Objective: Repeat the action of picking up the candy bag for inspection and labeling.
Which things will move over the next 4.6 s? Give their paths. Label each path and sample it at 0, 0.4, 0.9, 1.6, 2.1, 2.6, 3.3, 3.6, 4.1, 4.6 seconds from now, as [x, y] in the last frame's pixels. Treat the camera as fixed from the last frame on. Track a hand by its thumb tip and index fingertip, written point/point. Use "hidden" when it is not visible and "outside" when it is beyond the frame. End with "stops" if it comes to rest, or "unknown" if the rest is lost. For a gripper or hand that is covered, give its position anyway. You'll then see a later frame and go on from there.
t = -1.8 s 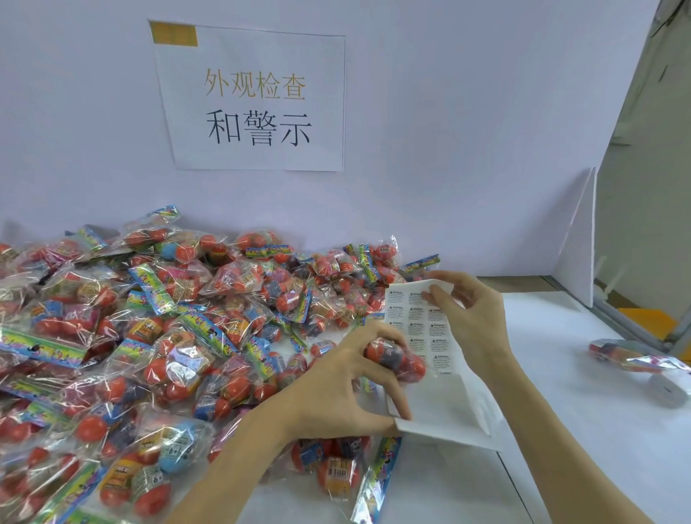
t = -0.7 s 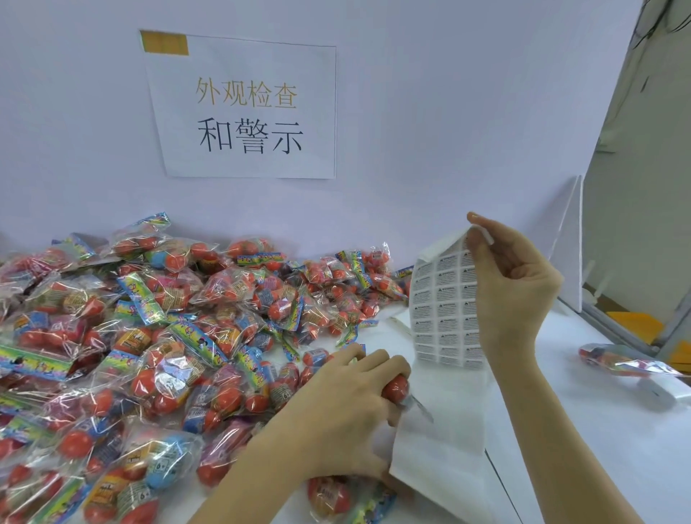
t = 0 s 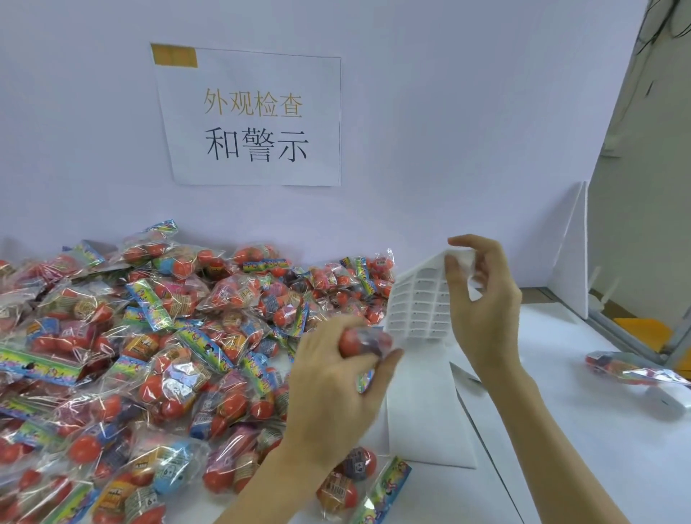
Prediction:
white warning label sheet: [423, 319] [393, 335] [383, 348] [381, 355] [382, 355] [377, 356] [392, 394] stops
clear bag of red candy eggs: [364, 342] [331, 315] [332, 320] [334, 324] [335, 324] [333, 329] [322, 313] [333, 310] stops
left hand: [400, 350]/[386, 359] [371, 329]/[369, 324] [344, 320]/[349, 357] [347, 326]/[355, 361] [346, 327]/[353, 361] [344, 332]/[342, 373] [334, 328]/[343, 290] [341, 326]/[343, 284] [350, 322]/[347, 287] [358, 328]/[346, 285]
right hand: [453, 260]/[452, 246] [395, 302]/[383, 297] [387, 315]/[379, 306] [393, 322]/[384, 314] [393, 326]/[388, 318] [382, 325]/[380, 326] [386, 304]/[385, 292] [369, 321]/[373, 293] [365, 325]/[367, 299] [366, 322]/[372, 299]

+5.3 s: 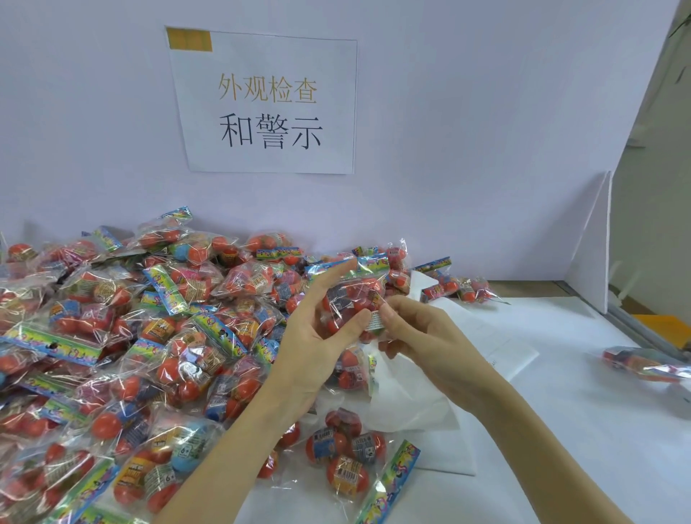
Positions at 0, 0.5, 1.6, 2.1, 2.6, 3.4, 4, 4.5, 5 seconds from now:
clear bag of red candy eggs: [352, 300] [672, 233] hidden hidden hidden hidden hidden hidden hidden
clear bag of red candy eggs: [351, 372] [351, 372] [375, 339] [379, 332] [370, 316] [389, 298] [378, 329] [364, 335] [370, 328]
left hand: [370, 311]/[352, 259] [339, 294]/[346, 297] [370, 314]/[360, 312] [339, 300]/[355, 315] [334, 302]/[337, 315] [385, 324]/[362, 296] [353, 298]/[365, 324] [347, 288]/[362, 297] [352, 296]/[358, 293]
right hand: [380, 307]/[366, 326] [522, 236]/[453, 221] [388, 303]/[378, 310] [401, 293]/[384, 303] [388, 299]/[375, 304] [423, 287]/[406, 293] [410, 284]/[386, 316] [382, 314]/[378, 333] [407, 287]/[374, 295]

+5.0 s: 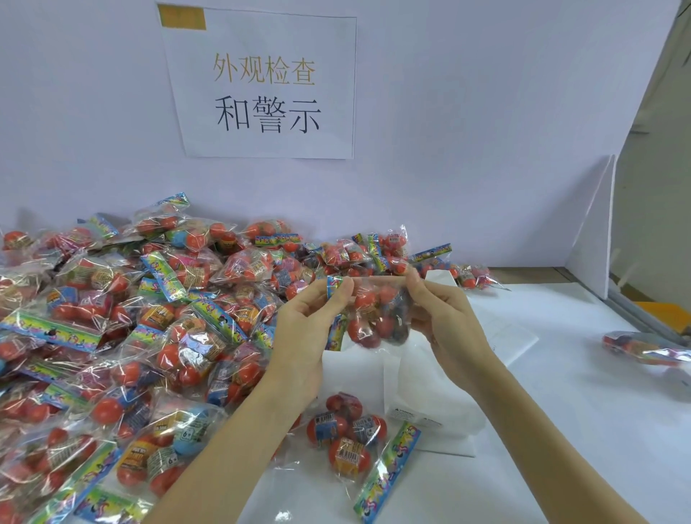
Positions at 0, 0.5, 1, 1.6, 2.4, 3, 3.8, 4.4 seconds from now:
white warning label sheet: [432, 385] [432, 385] [432, 385] [432, 385] [432, 385] [441, 385] [423, 357] [411, 351]
clear bag of red candy eggs: [370, 312] [359, 318] [361, 311] [372, 292] [361, 293] [365, 290] [365, 302] [356, 306]
clear bag of red candy eggs: [354, 439] [354, 439] [354, 439] [354, 439] [354, 439] [368, 425] [359, 403] [359, 403]
left hand: [353, 281]/[358, 278] [339, 275]/[351, 277] [337, 280]/[344, 273] [352, 292]/[367, 288] [336, 282]/[347, 266] [389, 338]/[388, 320] [387, 345]/[388, 326] [370, 319]/[366, 338]
right hand: [408, 272]/[374, 280] [380, 308]/[368, 303] [394, 287]/[377, 319] [404, 276]/[381, 289] [380, 296]/[368, 298] [383, 373]/[380, 319] [381, 321]/[391, 285] [376, 340]/[382, 319]

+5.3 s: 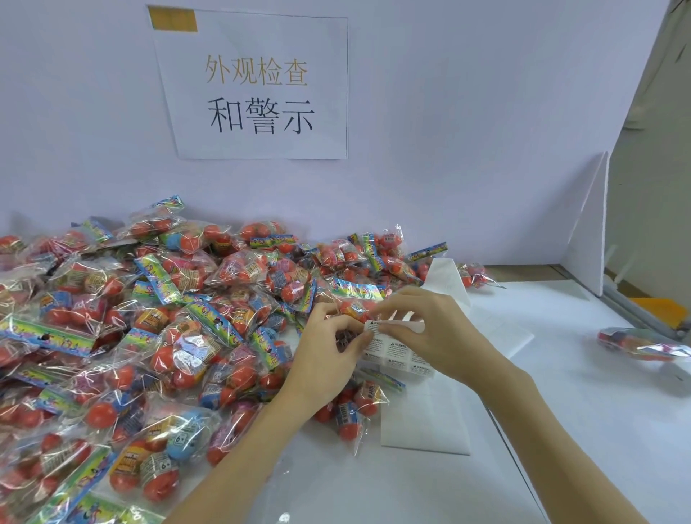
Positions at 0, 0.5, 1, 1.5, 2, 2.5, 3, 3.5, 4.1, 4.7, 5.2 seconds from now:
clear bag of red candy eggs: [354, 308] [353, 308] [349, 307] [339, 280] [355, 290] [354, 291] [358, 285] [369, 284] [645, 394] stops
clear bag of red candy eggs: [354, 404] [354, 404] [354, 404] [354, 404] [354, 404] [354, 404] [354, 404] [354, 404] [351, 400] [346, 332] [372, 298]
left hand: [372, 332]/[369, 335] [375, 339]/[370, 339] [370, 331]/[369, 331] [341, 304]/[348, 294] [360, 316]/[361, 271] [368, 307]/[356, 277] [366, 304]/[340, 270] [357, 291]/[314, 239] [361, 341]/[358, 357] [363, 326]/[358, 309] [340, 276]/[363, 272]
right hand: [381, 326]/[371, 316] [377, 326]/[371, 322] [379, 315]/[379, 315] [398, 294]/[389, 292] [380, 301]/[380, 267] [375, 309]/[378, 267] [374, 306]/[374, 302] [379, 304]/[370, 309] [464, 252]/[440, 241] [390, 306]/[375, 310] [375, 303]/[382, 295]

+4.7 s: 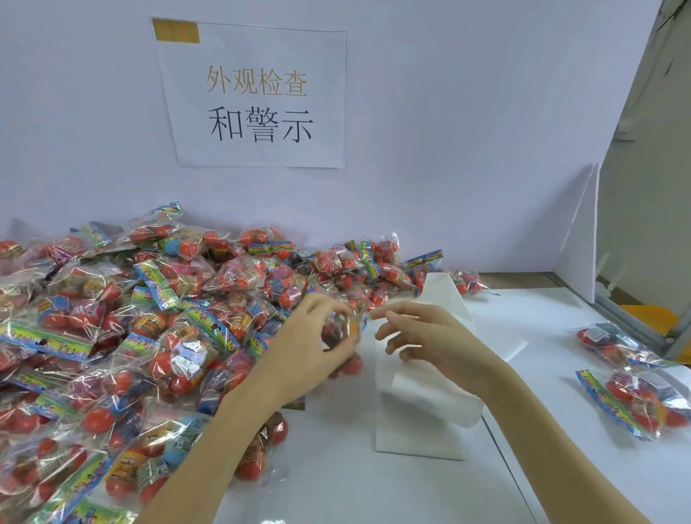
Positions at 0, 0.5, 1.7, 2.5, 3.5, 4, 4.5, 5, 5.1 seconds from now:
clear bag of red candy eggs: [342, 338] [368, 304] [373, 328] [365, 329] [379, 336] [369, 317] [379, 331] [368, 314] [368, 307]
left hand: [360, 332]/[355, 315] [337, 283]/[360, 279] [358, 305]/[372, 311] [348, 296]/[347, 306] [356, 304]/[358, 303] [332, 294]/[341, 295] [348, 304]/[353, 301] [338, 296]/[341, 298] [341, 298]/[342, 293]
right hand: [386, 313]/[371, 316] [371, 309]/[378, 302] [379, 296]/[377, 314] [388, 293]/[365, 294] [387, 284]/[364, 306] [385, 287]/[362, 294] [387, 294]/[387, 333] [393, 287]/[386, 281] [396, 282]/[409, 281]

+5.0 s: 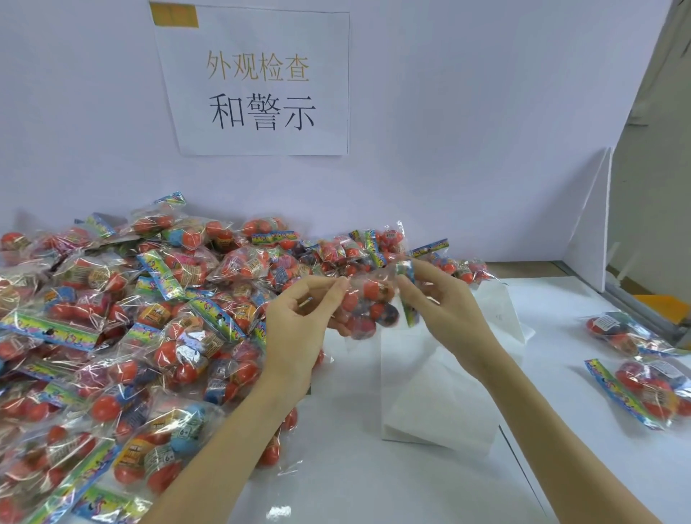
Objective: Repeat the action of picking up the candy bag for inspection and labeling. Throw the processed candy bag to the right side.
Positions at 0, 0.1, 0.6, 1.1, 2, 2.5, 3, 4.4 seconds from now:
white warning label sheet: [441, 391] [441, 391] [441, 391] [441, 391] [441, 391] [441, 391] [421, 361] [389, 339]
clear bag of red candy eggs: [373, 303] [373, 296] [387, 309] [406, 278] [359, 281] [340, 302] [391, 337] [344, 302]
left hand: [342, 285]/[345, 287] [345, 287]/[346, 282] [395, 318]/[387, 292] [362, 303]/[363, 292] [337, 289]/[341, 289] [336, 289]/[350, 278] [416, 398]/[407, 376] [351, 306]/[341, 343]
right hand: [398, 275]/[391, 269] [401, 270]/[414, 270] [401, 279]/[385, 295] [424, 261]/[406, 267] [377, 286]/[367, 290] [393, 346]/[390, 304] [394, 367]/[386, 297] [382, 303]/[380, 300]

